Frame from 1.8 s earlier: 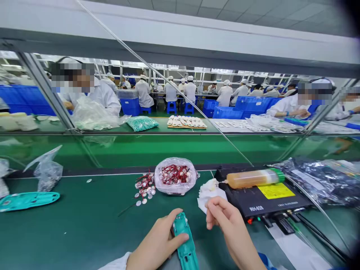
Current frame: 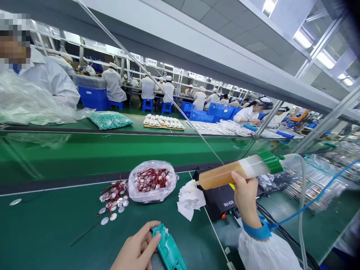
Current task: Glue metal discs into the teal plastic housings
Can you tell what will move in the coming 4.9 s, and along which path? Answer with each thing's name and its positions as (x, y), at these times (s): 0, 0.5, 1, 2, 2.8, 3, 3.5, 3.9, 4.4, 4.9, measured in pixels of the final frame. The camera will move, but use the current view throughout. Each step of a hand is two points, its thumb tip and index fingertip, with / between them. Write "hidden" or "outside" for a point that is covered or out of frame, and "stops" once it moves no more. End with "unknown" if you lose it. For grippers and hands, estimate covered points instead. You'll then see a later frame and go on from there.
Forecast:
teal plastic housing: (170, 253) (172, 251) (173, 253) (173, 253) (175, 250) (175, 250) (176, 251) (178, 260) (180, 266) (181, 267)
glue syringe with green cap: (237, 172) (232, 176) (234, 177) (239, 178) (235, 181) (256, 183) (284, 195) (224, 195) (204, 206) (202, 207)
left hand: (163, 231)/(161, 226) (164, 232)/(160, 224) (163, 232)/(160, 225) (162, 232)/(159, 224) (160, 231)/(159, 222) (159, 231)/(159, 223) (159, 231)/(161, 222) (163, 235)/(164, 224) (163, 241)/(166, 228) (165, 240)/(168, 229)
right hand: (232, 169)/(230, 167) (231, 175)/(225, 174) unknown

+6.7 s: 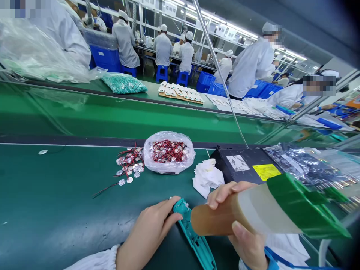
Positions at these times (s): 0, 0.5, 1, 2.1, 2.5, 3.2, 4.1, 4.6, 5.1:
glue syringe with green cap: (256, 212) (257, 213) (259, 213) (255, 206) (253, 200) (253, 200) (253, 200) (251, 199) (250, 198)

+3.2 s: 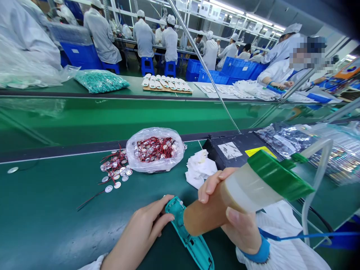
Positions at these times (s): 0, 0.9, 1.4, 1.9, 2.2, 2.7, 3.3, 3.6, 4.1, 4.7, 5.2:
glue syringe with green cap: (239, 194) (239, 194) (237, 193) (236, 192) (236, 191) (235, 192) (235, 192) (237, 192) (237, 192) (240, 192) (254, 201)

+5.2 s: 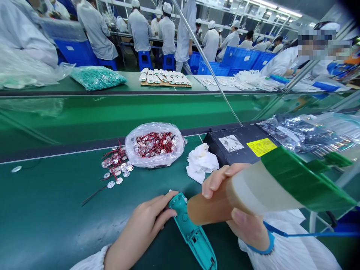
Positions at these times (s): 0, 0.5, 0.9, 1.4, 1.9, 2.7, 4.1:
teal plastic housing: (193, 230) (193, 231) (197, 232) (198, 234) (198, 234) (198, 233) (198, 218)
glue syringe with green cap: (254, 192) (256, 197) (247, 201) (236, 191) (237, 189) (252, 164) (243, 139)
left hand: (176, 208)/(182, 193) (177, 210)/(183, 198) (183, 213)/(183, 201) (184, 215)/(183, 202) (183, 216)/(182, 201) (180, 216)/(182, 203) (110, 182)/(113, 184)
right hand: (234, 206)/(232, 180) (233, 213)/(229, 184) (225, 219)/(220, 191) (222, 213)/(214, 184) (225, 211)/(217, 182) (255, 156)/(243, 148) (248, 131)/(247, 155)

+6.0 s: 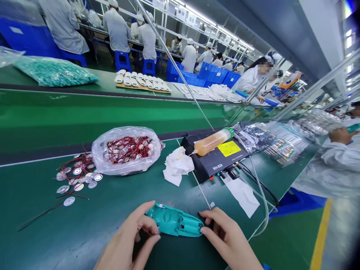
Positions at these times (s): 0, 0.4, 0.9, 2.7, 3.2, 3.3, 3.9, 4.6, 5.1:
teal plastic housing: (175, 222) (175, 216) (178, 208) (174, 209) (171, 217) stops
metal disc with wires: hidden hidden hidden (184, 239) (171, 215) stops
left hand: (151, 228)/(153, 204) (152, 223)/(154, 200) (150, 225)/(151, 209) (152, 226)/(158, 213) (156, 223)/(163, 218) (156, 223)/(163, 219) (156, 224)/(163, 219) (155, 221)/(159, 203) (154, 222)/(155, 201)
right hand: (203, 225)/(198, 220) (197, 226)/(200, 234) (200, 221)/(201, 239) (192, 239)/(186, 243) (181, 212)/(175, 217) (179, 214)/(174, 218) (180, 213)/(173, 216) (185, 219)/(171, 217) (184, 218)/(170, 217)

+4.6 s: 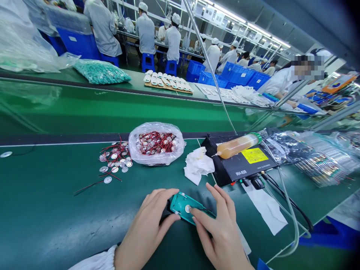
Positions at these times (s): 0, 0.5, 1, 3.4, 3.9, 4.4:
teal plastic housing: (191, 210) (190, 210) (190, 210) (188, 200) (191, 202) (189, 197)
metal disc with wires: (188, 208) (188, 208) (188, 209) (186, 188) (190, 192) (186, 185)
left hand: (175, 211)/(180, 195) (174, 212)/(177, 193) (173, 211)/(175, 192) (186, 235)/(191, 219) (184, 235)/(191, 234) (188, 230)/(194, 233)

